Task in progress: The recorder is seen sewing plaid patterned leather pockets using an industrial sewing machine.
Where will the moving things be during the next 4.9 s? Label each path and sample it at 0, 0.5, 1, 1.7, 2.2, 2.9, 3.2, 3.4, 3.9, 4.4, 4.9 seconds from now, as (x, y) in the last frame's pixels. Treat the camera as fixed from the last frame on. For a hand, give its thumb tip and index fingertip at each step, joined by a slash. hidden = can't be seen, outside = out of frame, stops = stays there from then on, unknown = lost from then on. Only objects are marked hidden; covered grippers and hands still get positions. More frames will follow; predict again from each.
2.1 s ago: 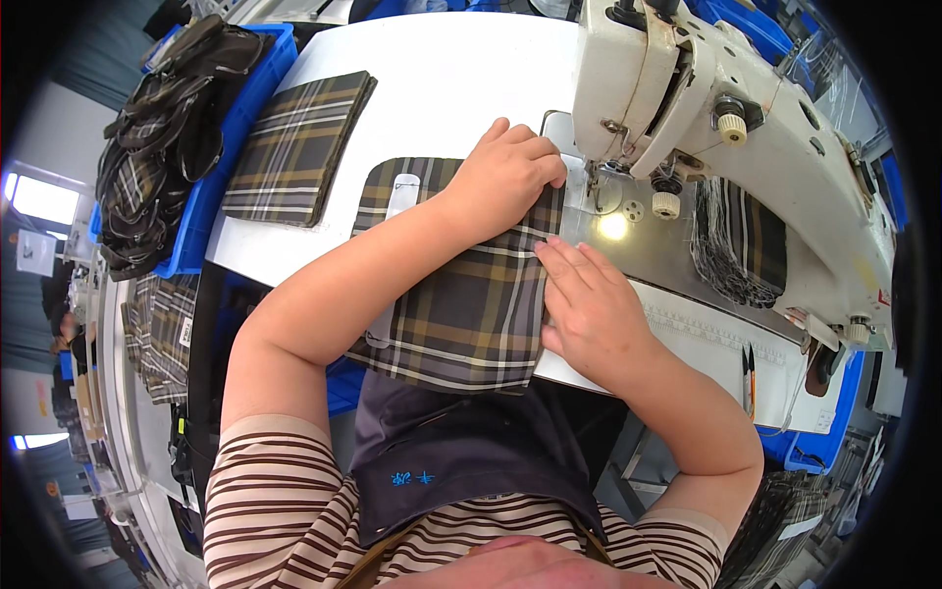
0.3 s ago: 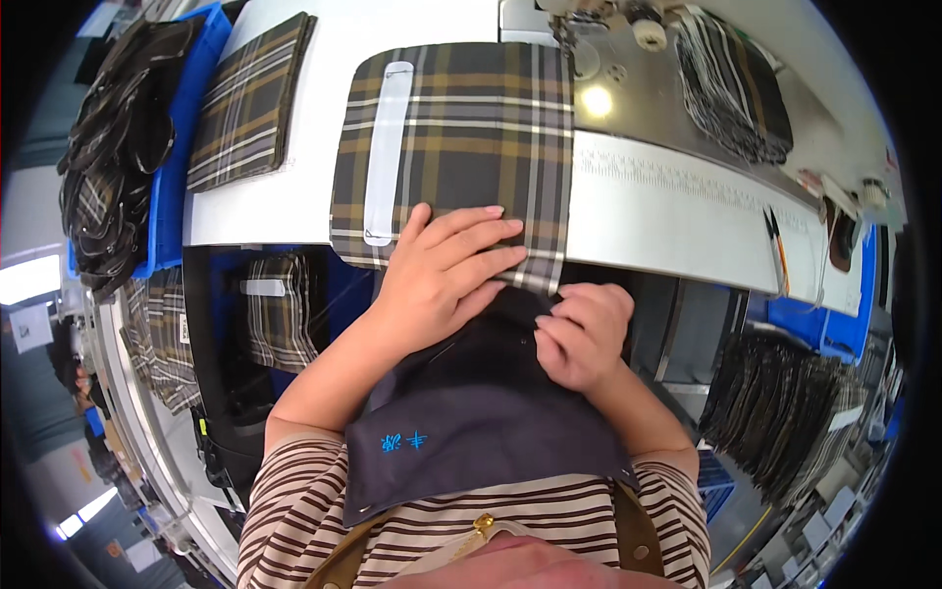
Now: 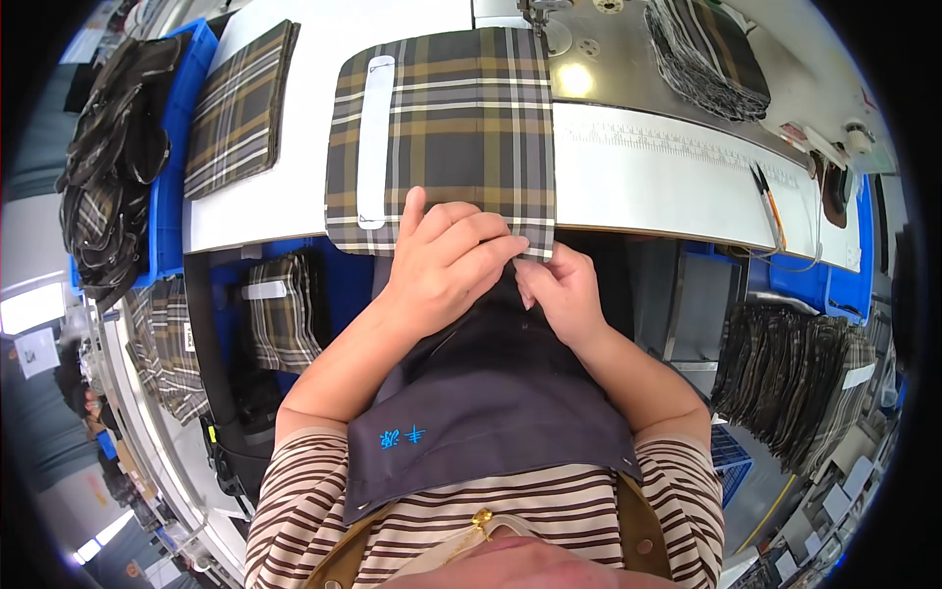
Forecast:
plaid pocket panel with white strip: (445, 141) (442, 139) (442, 138) (439, 138) (443, 106) (437, 62) (437, 46) (437, 31) (435, 10) stops
left hand: (490, 258)/(515, 240) (485, 253)/(513, 242) (493, 248)/(513, 238) (516, 214)/(545, 164) (527, 169)/(547, 118) (525, 96)/(533, 60) (520, 69)/(510, 47) (521, 54)/(510, 30) (513, 26)/(515, 6) stops
right hand: (517, 261)/(511, 267) (517, 260)/(507, 275) (520, 271)/(518, 258) (547, 265)/(542, 252) (563, 209)/(557, 199) (564, 137)/(565, 133) (566, 116)/(555, 98) (560, 104)/(552, 80) (558, 102)/(551, 63) stops

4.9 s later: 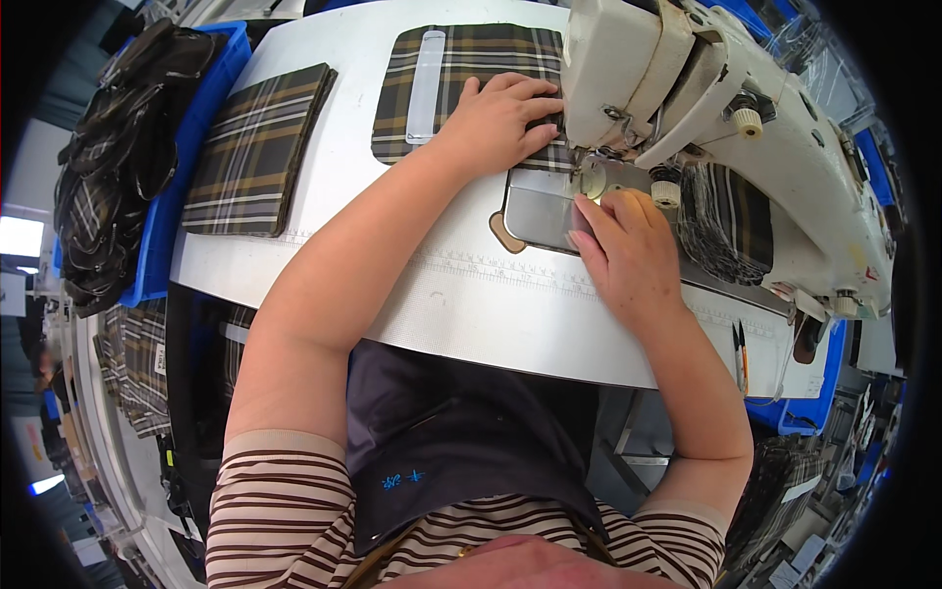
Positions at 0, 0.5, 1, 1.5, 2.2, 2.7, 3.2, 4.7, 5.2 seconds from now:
plaid pocket panel with white strip: (474, 94) (457, 104) (415, 279) (263, 337) (283, 344) (247, 383) stops
plain plaid fabric panel: (256, 153) (256, 153) (256, 153) (256, 153) (256, 153) (256, 153) (257, 148) (442, 247) (445, 239)
left hand: (550, 135)/(556, 108) (515, 141)/(529, 112) (443, 431)/(447, 399) (233, 373)/(240, 358) (253, 385)/(242, 392) (238, 243)/(215, 217) (265, 170)/(269, 166) (152, 351)/(138, 352) (148, 348)/(145, 355)
right hand: (578, 238)/(584, 202) (574, 240)/(578, 200) (474, 256)/(468, 202) (392, 306)/(370, 256) (394, 302)/(368, 259) (387, 315)/(368, 273) (378, 313)/(364, 275) (537, 278)/(534, 246) (534, 274)/(535, 248)

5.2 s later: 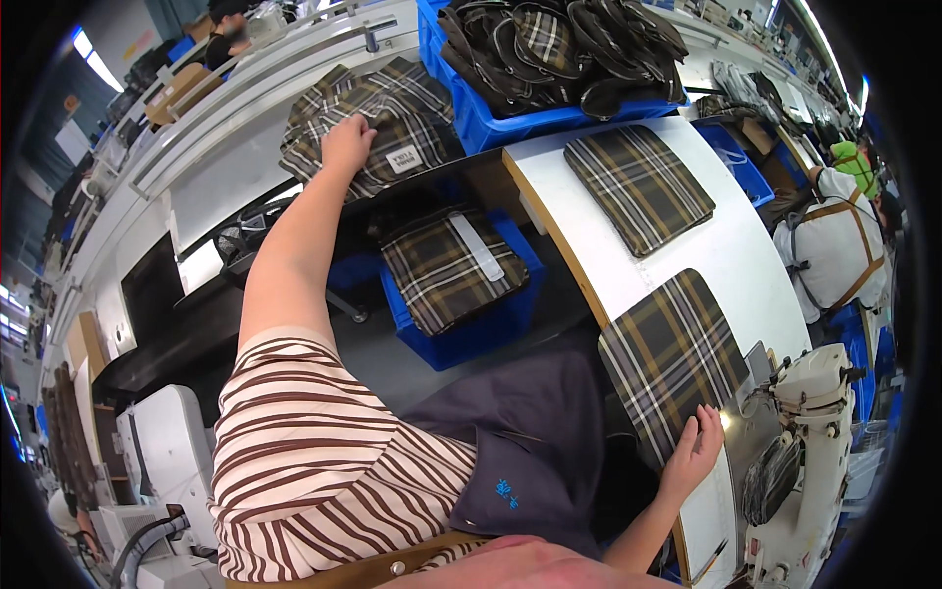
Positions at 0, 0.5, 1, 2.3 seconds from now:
plain plaid fabric panel: (676, 361) (672, 362) (682, 397) (707, 409)
plaid pocket panel with label and white strip: (377, 135) (402, 15) (681, 324) (665, 352)
left hand: (375, 135)/(363, 133) (408, 39)/(390, 39) (648, 394)/(673, 380) (676, 405)/(669, 397)
right hand: (693, 422)/(700, 411) (690, 420)/(698, 409) (673, 410)/(690, 399) (668, 418)/(688, 413)

